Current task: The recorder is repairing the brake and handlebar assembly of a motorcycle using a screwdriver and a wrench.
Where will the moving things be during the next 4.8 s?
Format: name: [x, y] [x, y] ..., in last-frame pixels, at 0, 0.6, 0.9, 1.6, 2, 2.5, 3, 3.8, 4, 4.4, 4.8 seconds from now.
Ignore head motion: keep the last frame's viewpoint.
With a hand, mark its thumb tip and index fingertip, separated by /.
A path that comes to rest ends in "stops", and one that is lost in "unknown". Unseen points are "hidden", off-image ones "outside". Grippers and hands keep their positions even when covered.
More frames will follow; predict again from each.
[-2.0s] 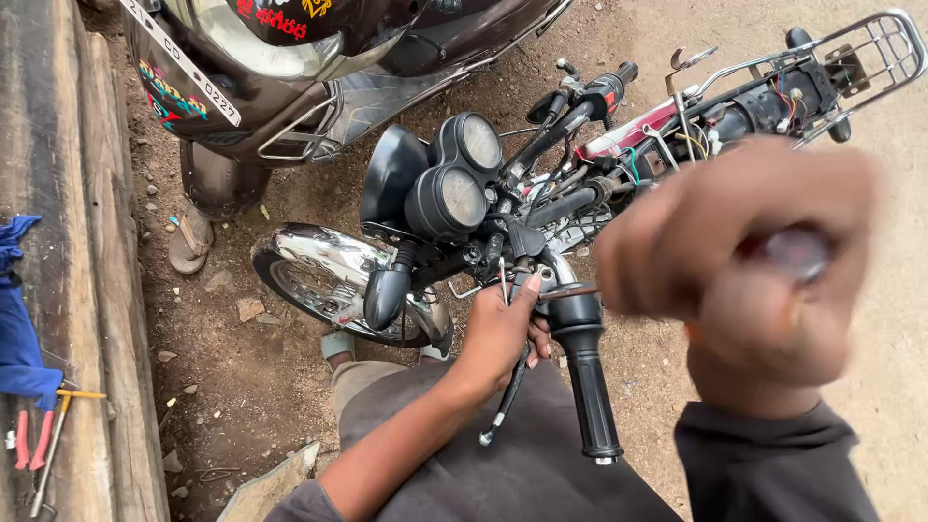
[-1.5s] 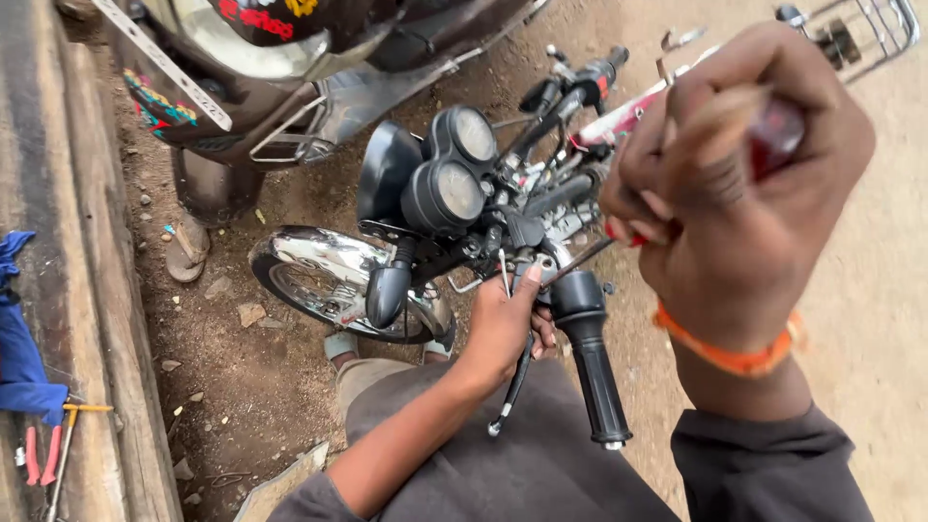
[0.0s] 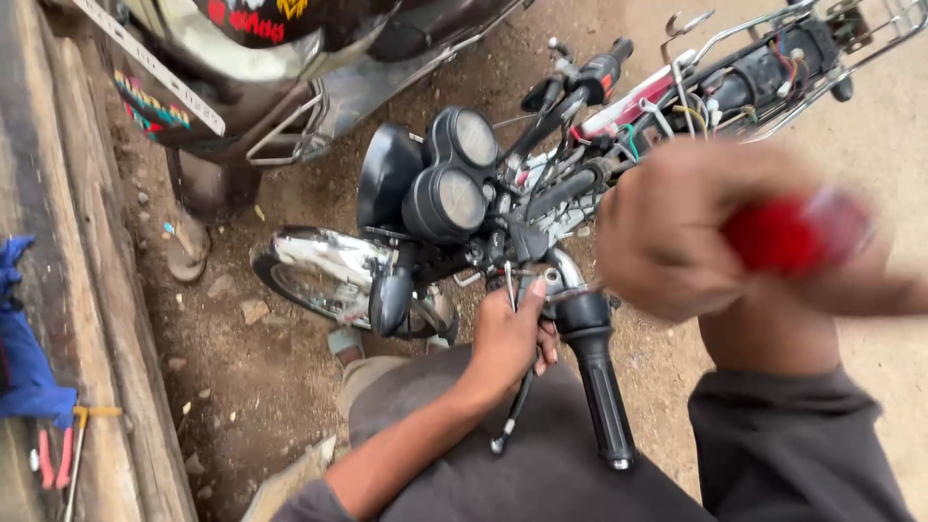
red-handled screwdriver: [776, 235] [621, 308] [691, 291] [790, 310] [622, 261] [601, 203] [749, 334] [778, 361] [710, 238] [723, 216] [600, 321]
left hand: [539, 281]/[550, 312] [537, 279]/[550, 305] [535, 281]/[546, 305] [530, 279]/[538, 308] [533, 280]/[543, 309] [536, 281]/[543, 312] [533, 282]/[547, 304] [531, 270]/[540, 295] [524, 272]/[534, 295] [529, 275]/[540, 299] [530, 276]/[540, 301]
right hand: [784, 227]/[691, 266] [825, 211]/[766, 253] [818, 229]/[766, 268] outside/[792, 212] [670, 201]/[580, 199] [638, 111]/[576, 127] [924, 340]/[679, 353] [816, 424]/[682, 359] [835, 166]/[708, 196] [845, 148]/[719, 184] [894, 170]/[748, 220]

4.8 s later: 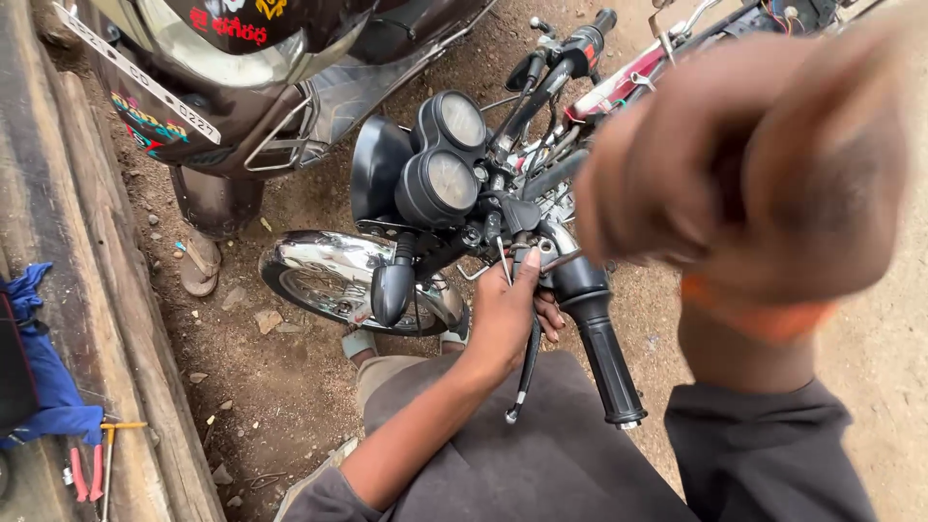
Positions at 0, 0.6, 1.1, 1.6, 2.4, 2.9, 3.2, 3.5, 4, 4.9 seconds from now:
red-handled screwdriver: [568, 257] [787, 180] [711, 165] [630, 201] [700, 261] [723, 223] [624, 196] [640, 225] [675, 245] [672, 206]
small steel wrench: [505, 261] [494, 258] [498, 263] [500, 266] [521, 273] [553, 273] [545, 269] hidden hidden [550, 277]
left hand: [531, 253]/[544, 277] [523, 249]/[538, 273] [526, 254]/[540, 275] [529, 259]/[541, 284] [554, 278]/[567, 262] [554, 273]/[560, 250] [541, 267]/[571, 254] [554, 266]/[577, 235] [536, 278]/[552, 279] [571, 278]/[548, 265]
right hand: [813, 59]/[696, 139] [636, 69]/[626, 111] [643, 190]/[656, 90] [565, 246]/[616, 136] [755, 223]/[739, 201] [632, 298]/[678, 145] [585, 267]/[610, 211] [578, 269]/[582, 254] [624, 281]/[579, 272] [613, 246]/[604, 244]

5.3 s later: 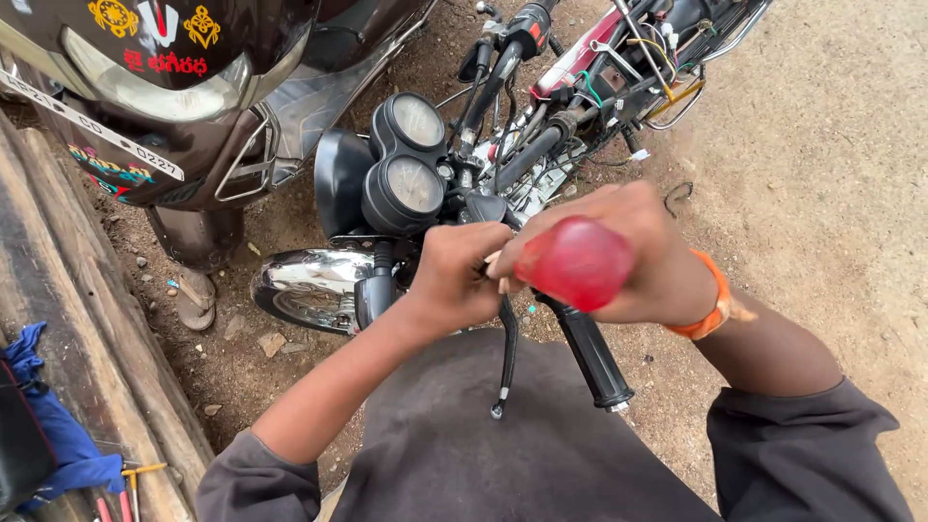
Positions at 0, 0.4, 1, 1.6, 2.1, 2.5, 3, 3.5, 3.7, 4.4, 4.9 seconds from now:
red-handled screwdriver: [570, 262] [600, 160] [536, 251] [752, 290] [798, 345] [789, 312] [641, 333] [631, 342] [624, 343] [654, 342] [862, 254]
small steel wrench: [512, 264] [515, 261] hidden hidden [531, 283] [532, 285] [515, 280] [531, 285] [527, 284] [506, 283] [481, 252]
left hand: [510, 268]/[505, 256] [505, 256]/[508, 239] [502, 277]/[523, 251] [493, 278]/[507, 258] [505, 266]/[511, 248] [505, 269]/[512, 253] [503, 269]/[504, 253] [539, 274]/[519, 253] [519, 264]/[516, 251] [515, 270]/[503, 254] [508, 256]/[509, 238]
right hand: [551, 280]/[531, 262] [538, 224]/[530, 222] [550, 264]/[533, 275] [836, 286]/[830, 287] [913, 365]/[891, 361] [856, 321]/[878, 336] [635, 335]/[626, 338] [626, 350]/[616, 347] [622, 350]/[610, 348] [656, 349]/[639, 349] [833, 256]/[792, 251]

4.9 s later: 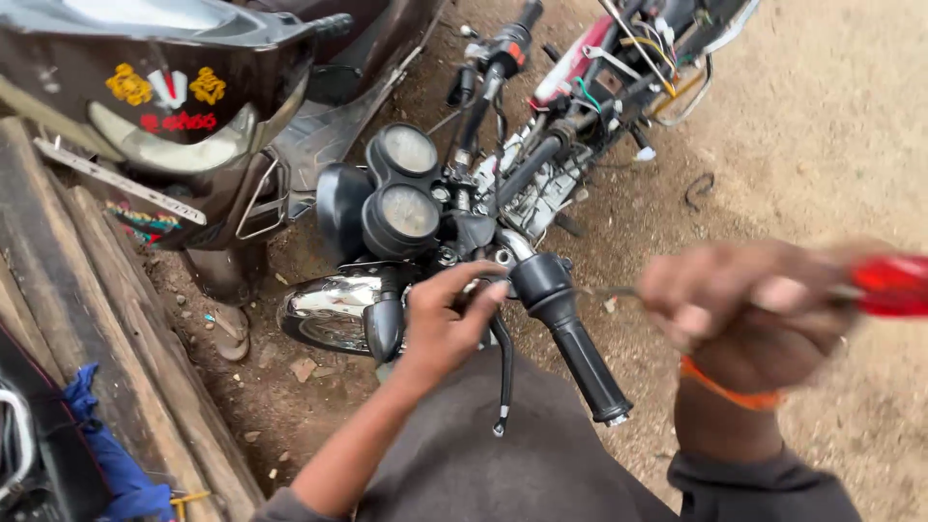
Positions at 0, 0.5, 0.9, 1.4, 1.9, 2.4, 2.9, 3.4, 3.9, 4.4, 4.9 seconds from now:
red-handled screwdriver: [841, 290] [598, 162] [426, 223] [471, 282] [462, 270] [433, 308] [373, 306] [320, 284] [398, 301] [375, 232] [362, 206]
small steel wrench: [476, 286] [466, 302] [472, 302] [474, 311] [470, 296] [470, 289] [465, 287] [435, 310] [458, 288] [457, 291] [470, 286]
left hand: [502, 288]/[502, 270] [503, 301]/[495, 273] [476, 305]/[481, 283] [501, 305]/[493, 288] [486, 303]/[486, 290] [509, 307]/[500, 286] [502, 296]/[491, 275] [475, 299]/[474, 295] [472, 278]/[506, 304] [476, 275]/[498, 290] [489, 275]/[502, 301]
right hand: [814, 290]/[769, 289] [553, 249]/[524, 240] [440, 277]/[417, 253] [446, 163]/[463, 225] [465, 137]/[456, 198] [538, 226]/[579, 202] [328, 158]/[470, 212] [325, 213]/[419, 251] [414, 224]/[476, 279] [353, 59]/[443, 145] [263, 231]/[418, 273]

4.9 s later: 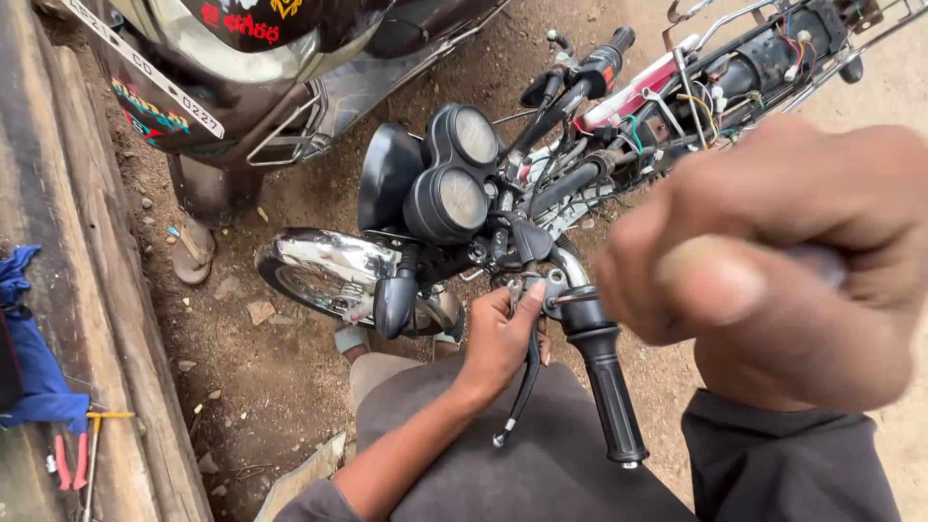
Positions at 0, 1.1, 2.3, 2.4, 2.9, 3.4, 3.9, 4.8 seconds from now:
red-handled screwdriver: [798, 268] [672, 306] [779, 318] [715, 305] [768, 398] [843, 323] [785, 274] [844, 341]
small steel wrench: [515, 294] [512, 302] [491, 292] [492, 293] [500, 294] [507, 295] [510, 302] [498, 294]
left hand: [540, 290]/[541, 318] [543, 302]/[551, 325] [535, 299]/[539, 299] [539, 300]/[543, 302] [540, 291]/[546, 303] [533, 299]/[540, 317] [539, 296]/[549, 312] [524, 305]/[529, 320]
right hand: [720, 273]/[732, 339] outside/[855, 390] [699, 291]/[743, 230] [605, 299]/[665, 243] outside/[621, 457] [794, 506]/[649, 354] [656, 283]/[713, 243] [796, 481]/[762, 366]

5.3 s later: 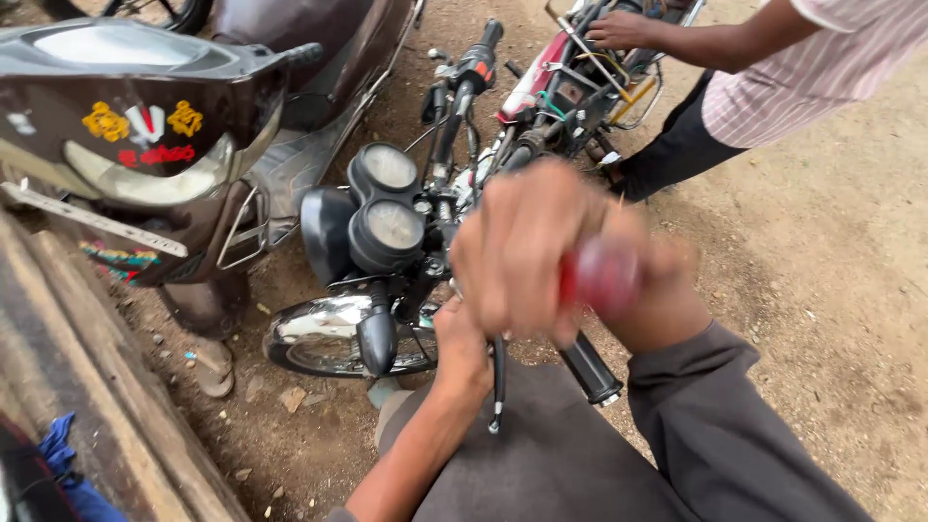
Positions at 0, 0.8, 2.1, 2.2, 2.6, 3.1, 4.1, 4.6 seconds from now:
red-handled screwdriver: [594, 276] [419, 254] [437, 282] [456, 276] [580, 342] [543, 301] [559, 282] [484, 335]
small steel wrench: [452, 291] [429, 297] hidden hidden [478, 289] [475, 291] [470, 294] hidden
left hand: [477, 284]/[488, 280] [478, 296]/[452, 274] [494, 298]/[484, 273] [490, 298]/[481, 266] [487, 292]/[483, 283] [490, 293]/[493, 283] [493, 303]/[495, 285] [495, 292]/[480, 285]
right hand: [639, 285]/[535, 306] [434, 333]/[390, 264] [467, 299]/[461, 241] [480, 285]/[482, 242] [525, 331]/[544, 263] [516, 310]/[520, 244] [522, 296]/[534, 268] [510, 289]/[510, 278]

